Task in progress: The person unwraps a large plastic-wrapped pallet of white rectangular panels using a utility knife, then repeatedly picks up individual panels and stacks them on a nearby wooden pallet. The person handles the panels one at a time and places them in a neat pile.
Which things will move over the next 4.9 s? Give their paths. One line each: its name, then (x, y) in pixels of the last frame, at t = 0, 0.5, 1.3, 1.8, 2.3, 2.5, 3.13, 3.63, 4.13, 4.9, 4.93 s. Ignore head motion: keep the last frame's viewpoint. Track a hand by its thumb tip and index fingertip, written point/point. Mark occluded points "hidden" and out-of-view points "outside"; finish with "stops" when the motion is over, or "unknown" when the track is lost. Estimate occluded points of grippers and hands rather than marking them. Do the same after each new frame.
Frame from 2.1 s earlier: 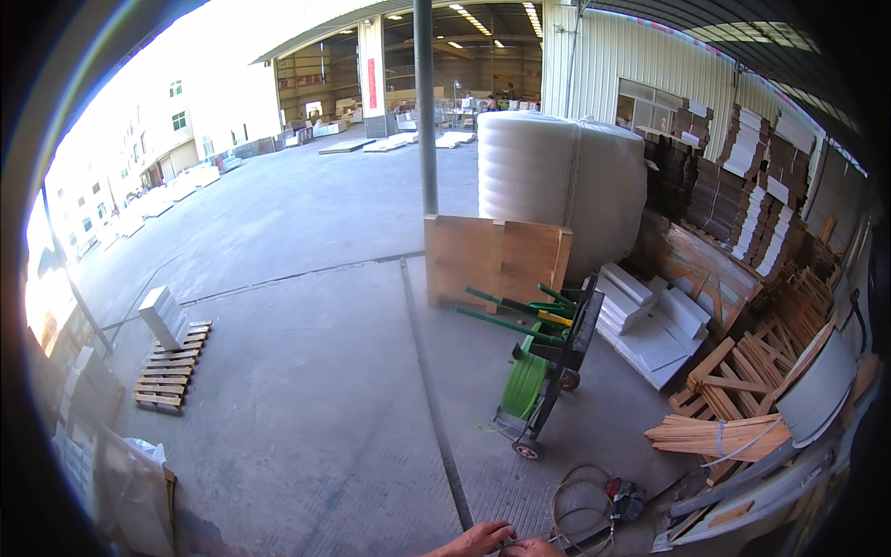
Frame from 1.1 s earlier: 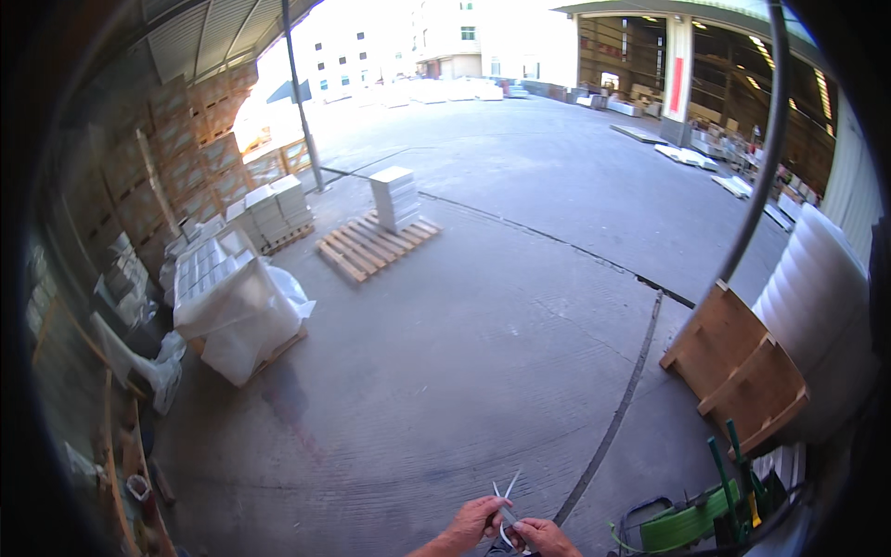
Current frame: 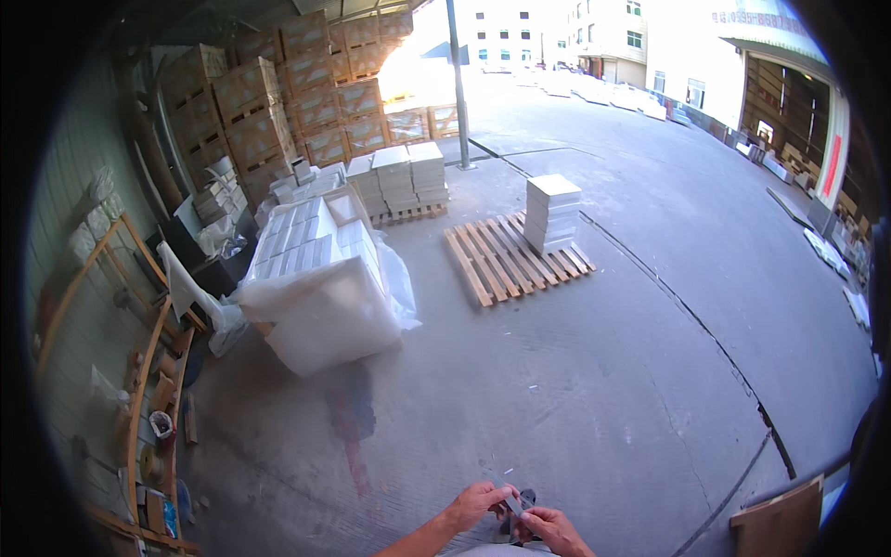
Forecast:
grey plastic strap: (514, 507) (503, 391) (453, 264) (440, 224) (409, 204) (392, 201) (346, 187) (316, 209) stops
grey plastic strap: (512, 507) (493, 340) (438, 209) (431, 181) (390, 164) (374, 165) (332, 169) (307, 196) (302, 204) (295, 192) (295, 190)
left hand: (508, 486)/(517, 496) (481, 376)/(496, 381) (439, 251)/(449, 255) (420, 221)/(428, 223) (396, 203)/(403, 205) (381, 199)/(388, 202) (308, 263)/(300, 266) stops
right hand: (527, 512)/(517, 520) (514, 388)/(512, 402) (465, 268)/(464, 279) (447, 219)/(451, 226) (413, 199)/(416, 206) (398, 200)/(404, 204) (347, 189)/(350, 192) (317, 211)/(321, 212) (312, 219)/(315, 220) (308, 206)/(313, 209) (309, 206)/(314, 209)

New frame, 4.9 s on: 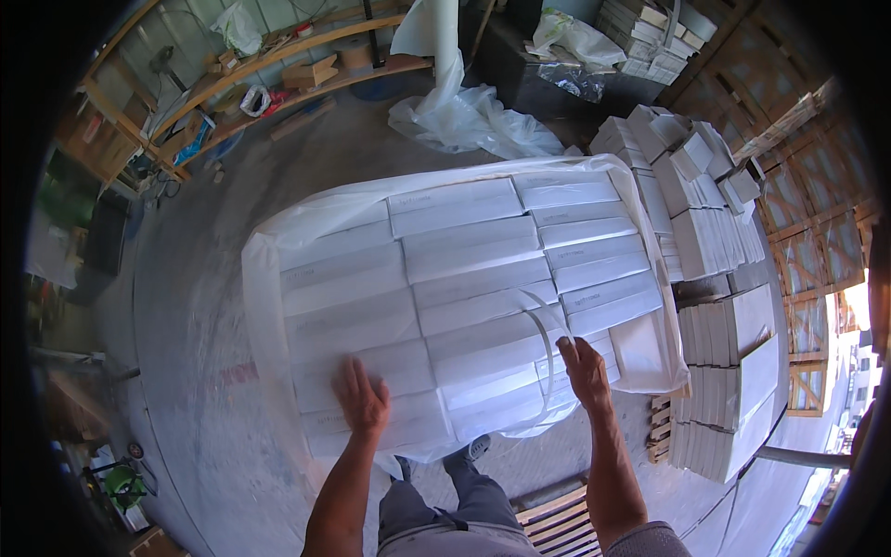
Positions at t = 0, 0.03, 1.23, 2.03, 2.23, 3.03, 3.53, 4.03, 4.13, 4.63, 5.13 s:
grey plastic strap: (548, 359) (547, 356) (547, 356) (547, 356) (547, 356) (548, 381) (550, 397) (563, 399) (565, 398) (559, 385) (559, 385)
grey plastic strap: (565, 334) (564, 341) (507, 375) (496, 384) (472, 375) stops
right hand: (566, 343)/(564, 351) (558, 353)/(557, 360) (492, 333)/(488, 347) (493, 442)/(502, 428) (528, 467)/(543, 453) (498, 427)/(495, 417) (535, 477)/(540, 477) (572, 494)/(574, 496) (577, 494)/(578, 494) (541, 470)/(549, 466) (500, 452)/(510, 443)

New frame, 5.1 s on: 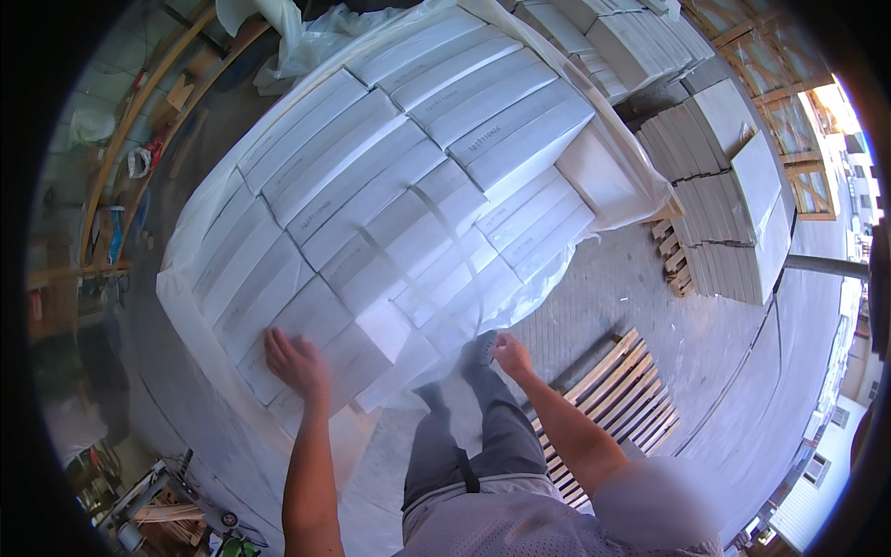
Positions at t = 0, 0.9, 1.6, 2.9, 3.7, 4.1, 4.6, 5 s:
grey plastic strap: (471, 267) (478, 281) (468, 258) (492, 271) stops
left hand: (303, 337)/(276, 329) (301, 336)/(274, 328) (302, 338)/(275, 330) (292, 300)/(277, 296) (540, 344)/(529, 340) (592, 325)/(579, 322) (740, 255)/(733, 255) (737, 303)/(729, 302)
right hand: (492, 351)/(501, 335) (535, 368)/(533, 372) (511, 328)/(515, 323) (538, 469)/(535, 470) (615, 439)/(609, 437) (621, 426)/(614, 425) (651, 412)/(644, 409) (668, 396)/(662, 394)

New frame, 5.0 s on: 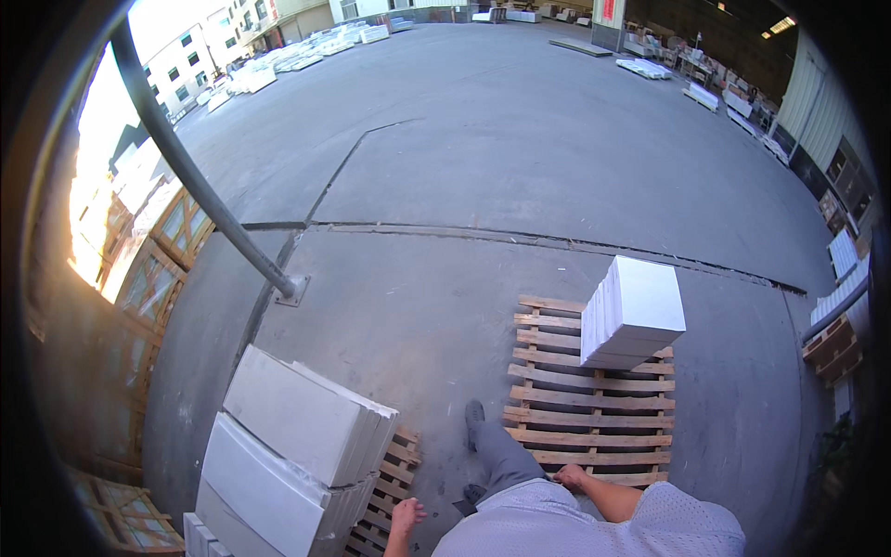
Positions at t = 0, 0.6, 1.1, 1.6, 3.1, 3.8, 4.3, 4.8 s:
white rectangular box: (646, 297) (646, 297) (646, 297) (646, 297) (648, 298) (653, 296) (636, 285) (624, 291)
left hand: (413, 499)/(418, 501) (383, 424)/(386, 435) (378, 319)/(376, 330) (431, 243)/(429, 251) (644, 278)/(632, 280) (645, 275)/(634, 276) (649, 269)/(641, 272) (648, 279)/(638, 285)
right hand: (554, 481)/(555, 481) (521, 358)/(520, 364) (521, 363)/(518, 367) (494, 370)/(490, 373) (627, 338)/(613, 348) (639, 332)/(620, 337) (600, 301)/(588, 305) (590, 327)/(590, 320)

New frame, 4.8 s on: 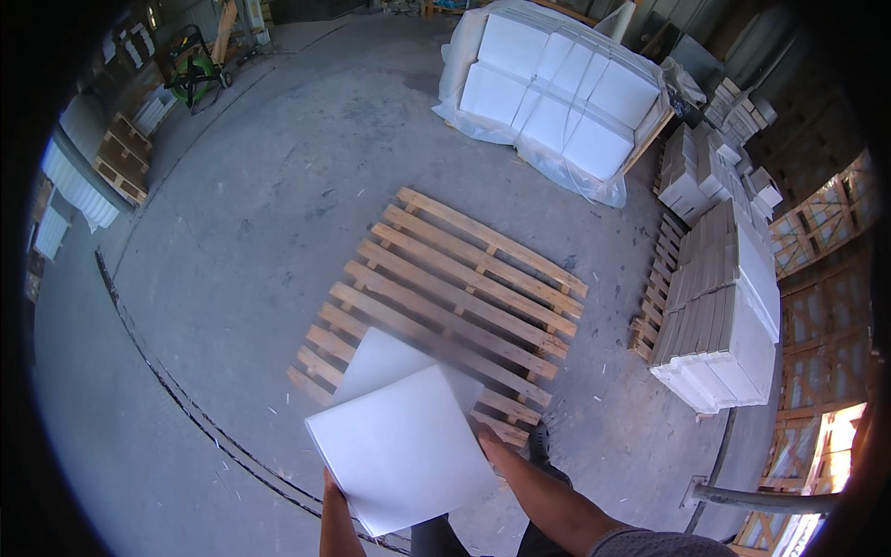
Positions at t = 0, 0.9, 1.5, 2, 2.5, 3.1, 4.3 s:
white rectangular box: (401, 450) (413, 458) (543, 492) (657, 462) (718, 362) (694, 234) (600, 107)
left hand: (334, 449)/(350, 448) (361, 466)/(375, 459) (450, 465)/(469, 461) (611, 421)/(608, 416) (697, 316)/(688, 313) (667, 202)/(662, 204) (561, 84)/(560, 90)
right hand: (473, 418)/(460, 428) (471, 410)/(458, 417) (613, 492)/(594, 484) (692, 475)/(684, 469) (739, 380)/(731, 376) (724, 254)/(717, 250) (634, 108)/(627, 108)

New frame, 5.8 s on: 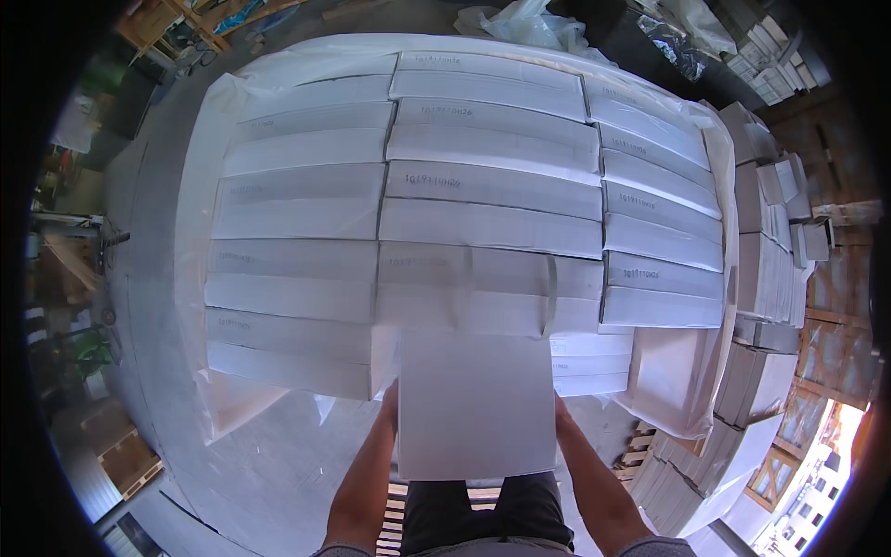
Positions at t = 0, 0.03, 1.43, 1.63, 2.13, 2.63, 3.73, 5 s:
white rectangular box: (476, 404) (476, 405) (488, 369) stops
grey plastic strap: (551, 290) (551, 290) (551, 290) (551, 290) (551, 290) (546, 464) (577, 271) (561, 286)
grey plastic strap: (465, 283) (465, 283) (465, 283) (465, 283) (458, 431) (476, 477) (456, 289) (461, 286)
left hand: (415, 383)/(420, 386) (415, 386)/(420, 388) (428, 418)/(424, 415) (435, 418)/(421, 412) (451, 435)/(456, 437) (457, 423)/(467, 405) (464, 324)/(445, 293) (467, 329)/(446, 293)
right hand: (530, 396)/(524, 383) (531, 395)/(524, 383) (598, 372)/(584, 375) (553, 420)/(549, 423) (497, 416)/(489, 421) (546, 436)/(534, 415) (594, 233)/(583, 250) (554, 198)/(555, 210)

